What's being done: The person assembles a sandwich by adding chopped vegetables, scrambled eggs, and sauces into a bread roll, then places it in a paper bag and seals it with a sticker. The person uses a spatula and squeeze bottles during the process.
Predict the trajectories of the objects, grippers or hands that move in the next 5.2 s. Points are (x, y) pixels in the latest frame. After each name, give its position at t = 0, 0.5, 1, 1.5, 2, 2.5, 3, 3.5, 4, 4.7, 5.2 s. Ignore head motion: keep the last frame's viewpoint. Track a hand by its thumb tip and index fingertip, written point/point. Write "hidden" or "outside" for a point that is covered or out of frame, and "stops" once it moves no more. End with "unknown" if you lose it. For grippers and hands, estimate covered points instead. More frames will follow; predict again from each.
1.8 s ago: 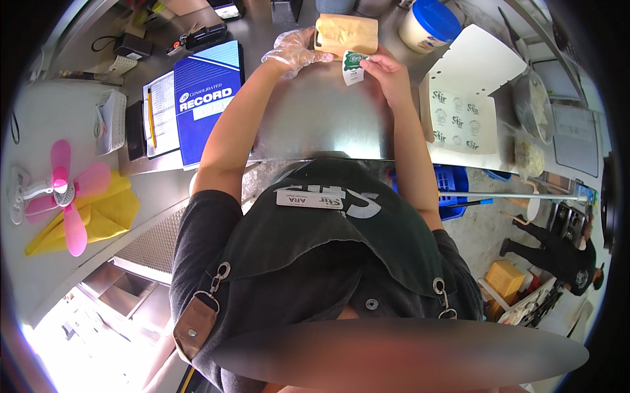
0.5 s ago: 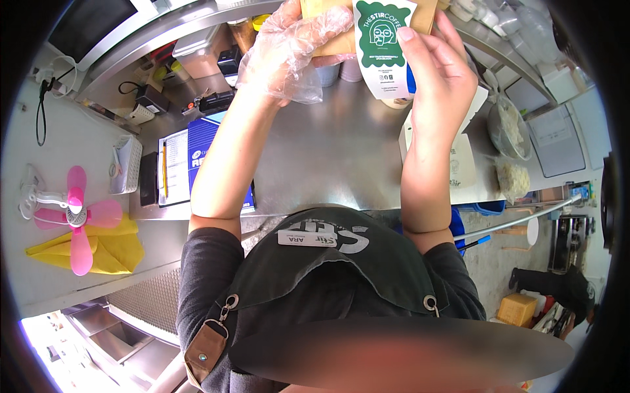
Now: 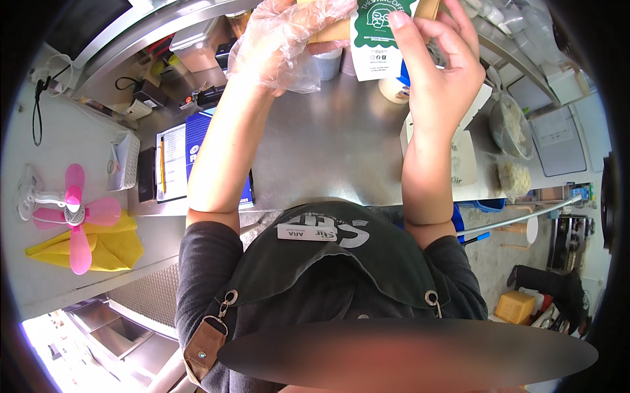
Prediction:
sandwich in brown paper packaging: (359, 14) (359, 16) (364, 11) (359, 26) (348, 84) (360, 89) (364, 122) (370, 124) stops
green and white logo sticker: (378, 31) (367, 28) (370, 13) (372, 30) (354, 108) (360, 108) (361, 140) (369, 142) stops
left hand: outside outside outside (334, 35)/(333, 10) (346, 116)/(339, 90) (352, 113)/(347, 91) (350, 145)/(344, 120) (356, 151)/(348, 119) (342, 108)/(307, 64) unknown
right hand: (400, 24)/(410, 27) (402, 31)/(418, 28) (372, 41)/(384, 35) (375, 53)/(411, 66) (372, 116)/(383, 94) (370, 113)/(381, 102) (372, 142)/(383, 134) (378, 161)/(398, 145) unknown

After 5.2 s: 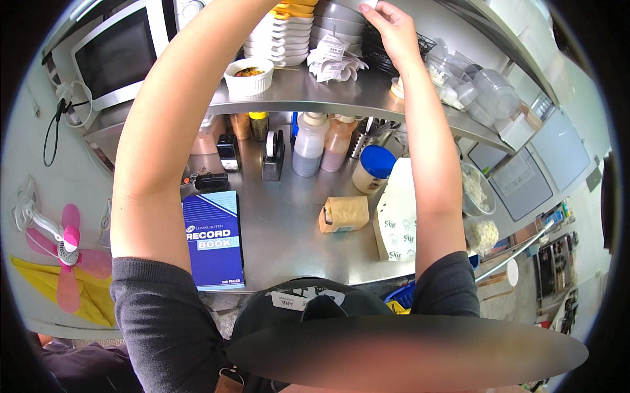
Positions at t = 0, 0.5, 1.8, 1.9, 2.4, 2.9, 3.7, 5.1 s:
left hand: outside outside (482, 349)/(491, 351) (489, 348)/(496, 350) (520, 357)/(520, 359) (483, 298)/(477, 299) (544, 303)/(543, 303) (551, 325)/(551, 325)
right hand: (365, 9)/(363, 13) (367, 9)/(366, 14) (425, 390)/(423, 385) (409, 392)/(407, 391) outside (508, 352)/(507, 352) (543, 334)/(541, 338) (541, 335)/(540, 338)

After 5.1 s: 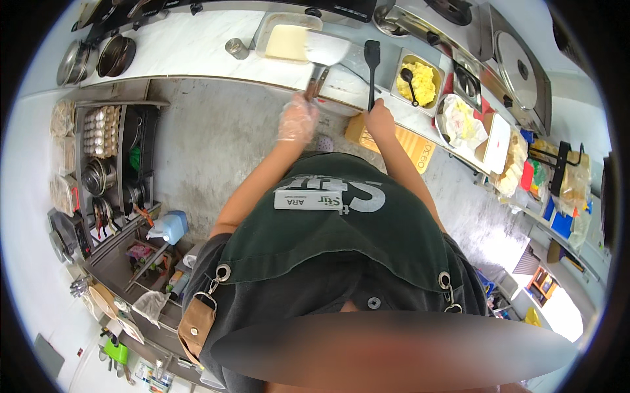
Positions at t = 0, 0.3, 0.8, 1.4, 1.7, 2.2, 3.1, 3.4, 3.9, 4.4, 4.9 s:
black silicone spatula: (372, 69) (354, 72) stops
metal turner with wooden handle: (322, 65) (224, 79) (170, 72) (432, 26) (506, 85) (543, 95) (523, 222) (484, 237) (342, 239) (193, 96) (169, 13)
metal knife: (356, 76) (356, 76) (333, 67) (500, 260) (513, 311) (585, 235) hidden hidden hidden hidden hidden
left hand: (314, 107)/(303, 101) (246, 123)/(238, 119) (197, 114)/(194, 108) (413, 79)/(407, 63) (479, 118)/(477, 105) (528, 126)/(520, 109) (508, 231)/(502, 229) (472, 242)/(468, 245) (372, 253)/(349, 254) (214, 263)/(204, 264) (114, 119)/(113, 113)
right hand: (365, 111)/(376, 108) (345, 96)/(346, 81) (332, 88)/(326, 78) (490, 285)/(491, 280) (512, 317)/(512, 316) (584, 250)/(585, 249) (588, 207)/(588, 201) (492, 234)/(480, 233) (352, 228)/(348, 228) (227, 116)/(229, 109) (188, 28)/(196, 19)

